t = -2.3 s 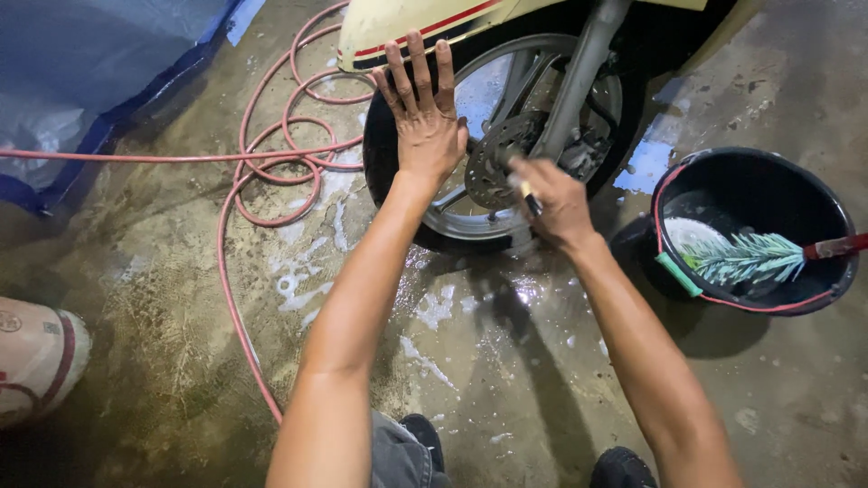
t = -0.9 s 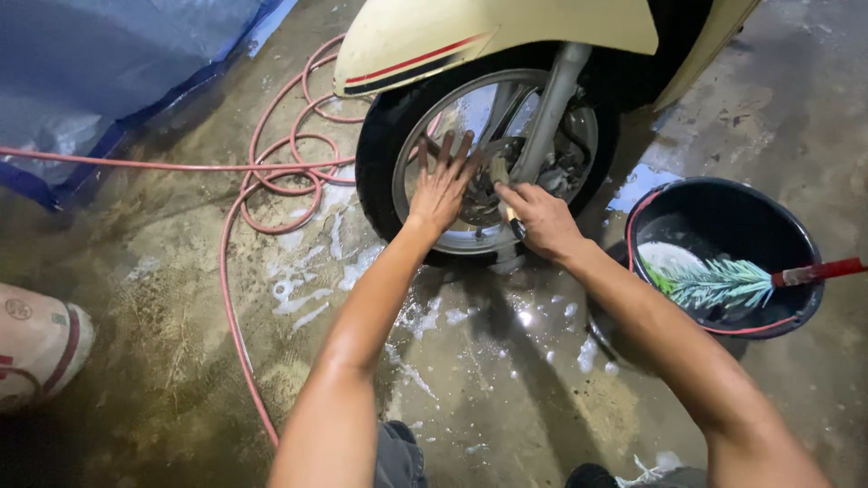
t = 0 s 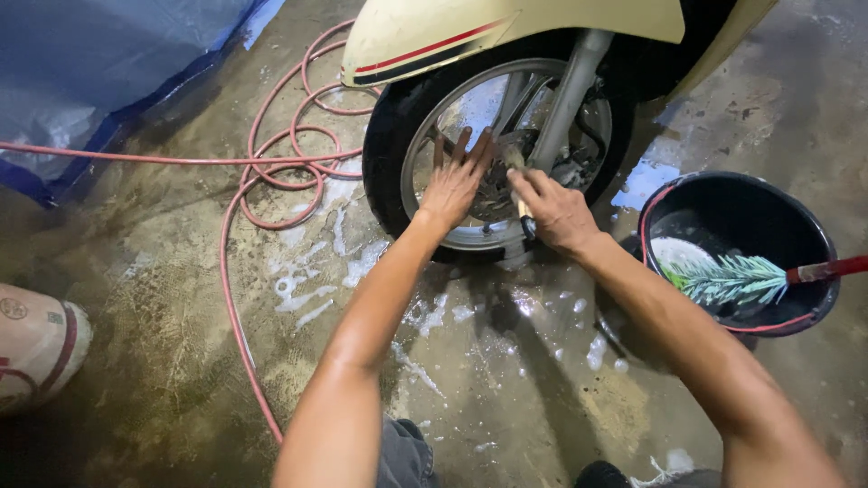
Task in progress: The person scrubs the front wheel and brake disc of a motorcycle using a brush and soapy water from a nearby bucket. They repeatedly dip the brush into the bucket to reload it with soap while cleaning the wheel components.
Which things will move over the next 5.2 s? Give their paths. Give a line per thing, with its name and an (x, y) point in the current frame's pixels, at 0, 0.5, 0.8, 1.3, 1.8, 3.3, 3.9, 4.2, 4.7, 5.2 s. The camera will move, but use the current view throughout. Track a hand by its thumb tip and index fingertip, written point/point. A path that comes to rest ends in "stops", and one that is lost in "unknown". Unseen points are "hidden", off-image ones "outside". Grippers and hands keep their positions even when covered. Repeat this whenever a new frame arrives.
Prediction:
small paintbrush with black-tipped wooden handle: (521, 195) (513, 201) (523, 192) (523, 200) (543, 172) (615, 114) (584, 95) (586, 99) (581, 117) (626, 96)
left hand: (472, 173)/(495, 141) (467, 181)/(494, 141) (467, 180)/(494, 141) (470, 188)/(488, 143) (492, 134)/(510, 88) (479, 93)/(506, 16) stops
right hand: (526, 202)/(508, 177) (520, 208)/(502, 184) (520, 200)/(511, 170) (525, 209)/(511, 180) (545, 187)/(534, 157) (608, 117)/(606, 90) (603, 114)/(577, 84) (593, 113)/(580, 84) (598, 130)/(578, 105) (612, 101)/(606, 95)

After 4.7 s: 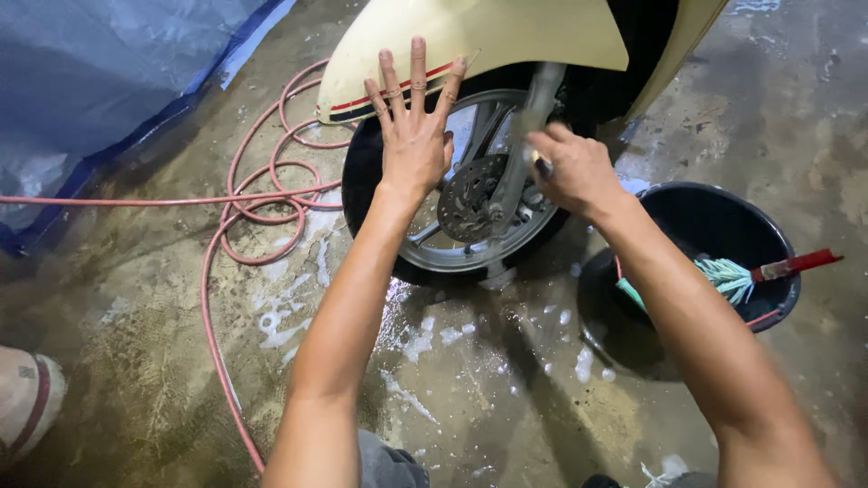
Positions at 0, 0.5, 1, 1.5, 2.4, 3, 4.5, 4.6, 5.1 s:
small paintbrush with black-tipped wooden handle: (537, 145) (574, 125) (604, 119) (583, 132) (582, 138) (582, 140) (591, 153) (591, 161) (606, 159)
right hand: (553, 156)/(533, 134) (563, 129)/(557, 124) (584, 119)/(585, 101) (569, 136)/(565, 137) (564, 138)/(561, 133) (572, 137)/(569, 147) (581, 156)/(573, 153) (586, 162)/(582, 162) (584, 164)/(577, 158)

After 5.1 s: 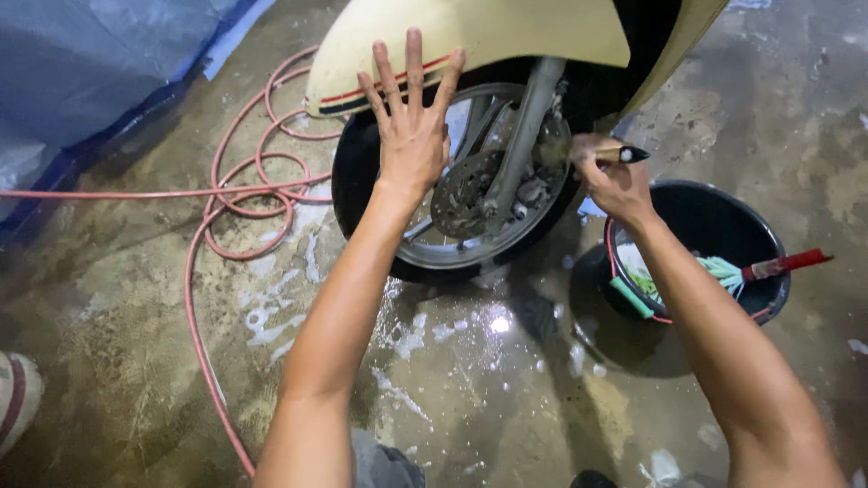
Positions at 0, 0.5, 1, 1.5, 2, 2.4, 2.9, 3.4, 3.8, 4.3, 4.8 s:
small paintbrush with black-tipped wooden handle: (602, 153) (564, 169) (545, 179) (546, 175) (544, 173) (543, 184) (543, 174) (548, 166) (544, 201) (552, 197) (557, 197)
right hand: (580, 159)/(573, 152) (555, 180)/(552, 179) (539, 189)/(539, 189) (538, 184)/(539, 194) (536, 187)/(531, 196) (535, 187)/(530, 195) (536, 181)/(534, 196) (537, 176)/(538, 183) (538, 197)/(534, 194) (545, 191)/(539, 197) (550, 195)/(549, 190)

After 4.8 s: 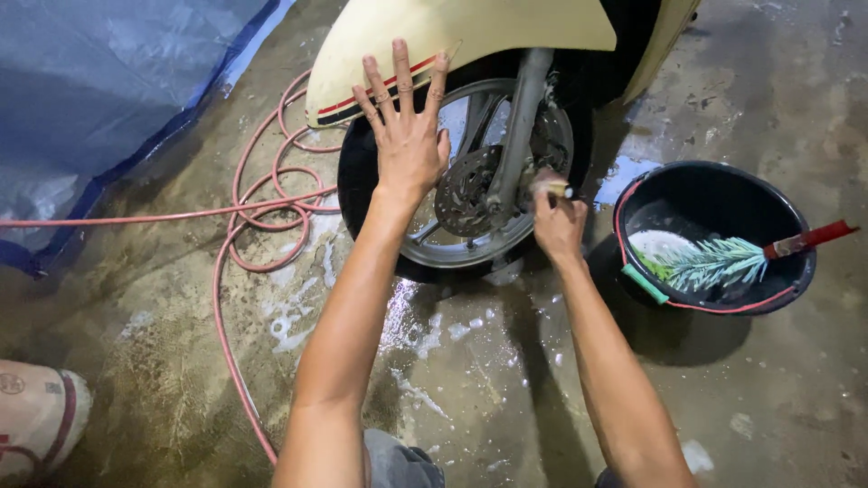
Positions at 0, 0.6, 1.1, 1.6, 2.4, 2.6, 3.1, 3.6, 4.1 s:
small paintbrush with black-tipped wooden handle: (552, 188) (539, 196) (535, 204) (509, 204) (506, 210) (503, 210) (502, 213) (536, 212) (530, 219)
right hand: (544, 188)/(544, 183) (530, 197)/(526, 194) (527, 204)/(524, 196) (501, 207)/(503, 188) (501, 210)/(501, 184) (498, 212)/(499, 190) (497, 216)/(496, 194) (531, 211)/(528, 195) (526, 214)/(521, 210)

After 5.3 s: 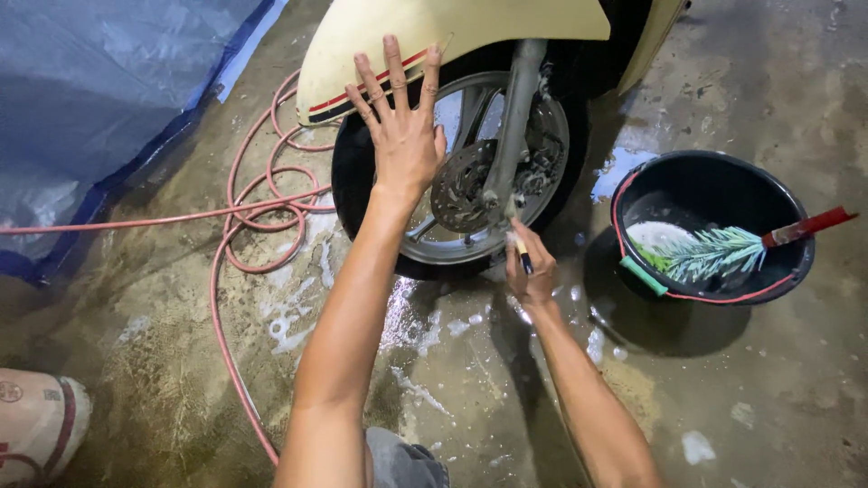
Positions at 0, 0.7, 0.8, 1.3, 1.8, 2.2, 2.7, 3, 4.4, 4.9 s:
small paintbrush with black-tipped wooden handle: (518, 240) (546, 214) (560, 208) (562, 206) (542, 204) (560, 194) (560, 197) (559, 185) (548, 199) (550, 201)
left hand: (435, 129)/(434, 51) (434, 128)/(432, 51) (434, 130)/(433, 52) (438, 135)/(433, 61) (480, 224)/(497, 162) (479, 196)/(491, 164) (475, 199)/(475, 190) (474, 199)/(473, 193) (475, 207)/(475, 191) (476, 206)/(476, 194)
right hand: (512, 240)/(512, 220) (535, 216)/(538, 204) (550, 209)/(557, 195) (555, 204)/(560, 190) (542, 215)/(540, 204) (543, 192)/(548, 182) (543, 204)/(547, 191) (547, 183)/(553, 177) (541, 202)/(539, 189) (547, 200)/(546, 189)

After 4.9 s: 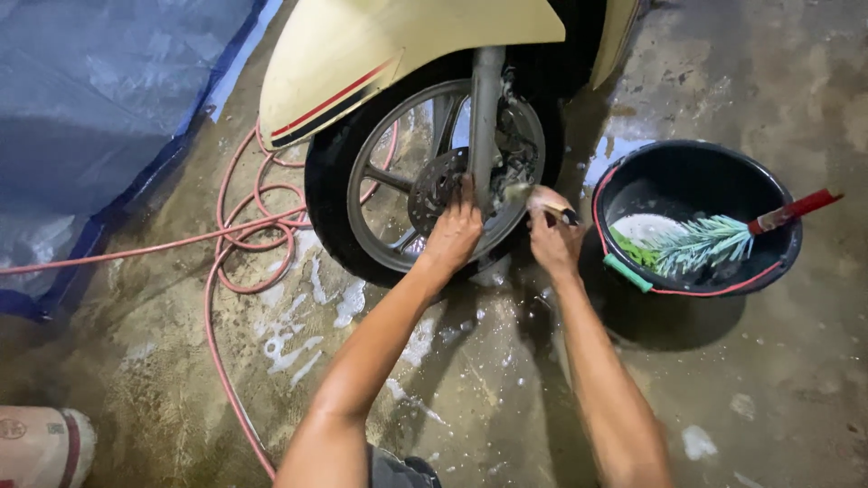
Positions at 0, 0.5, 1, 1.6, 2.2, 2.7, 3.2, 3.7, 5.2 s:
small paintbrush with black-tipped wooden handle: (542, 205) (518, 215) (520, 193) (525, 182) (524, 186) (524, 184) (525, 182) (523, 185) (564, 181)
right hand: (539, 203)/(538, 193) (512, 215)/(502, 195) (507, 189)/(506, 185) (516, 180)/(514, 189) (518, 186)/(515, 186) (514, 180)/(512, 185) (511, 186)/(510, 192) (512, 187)/(512, 201) (547, 178)/(544, 175)

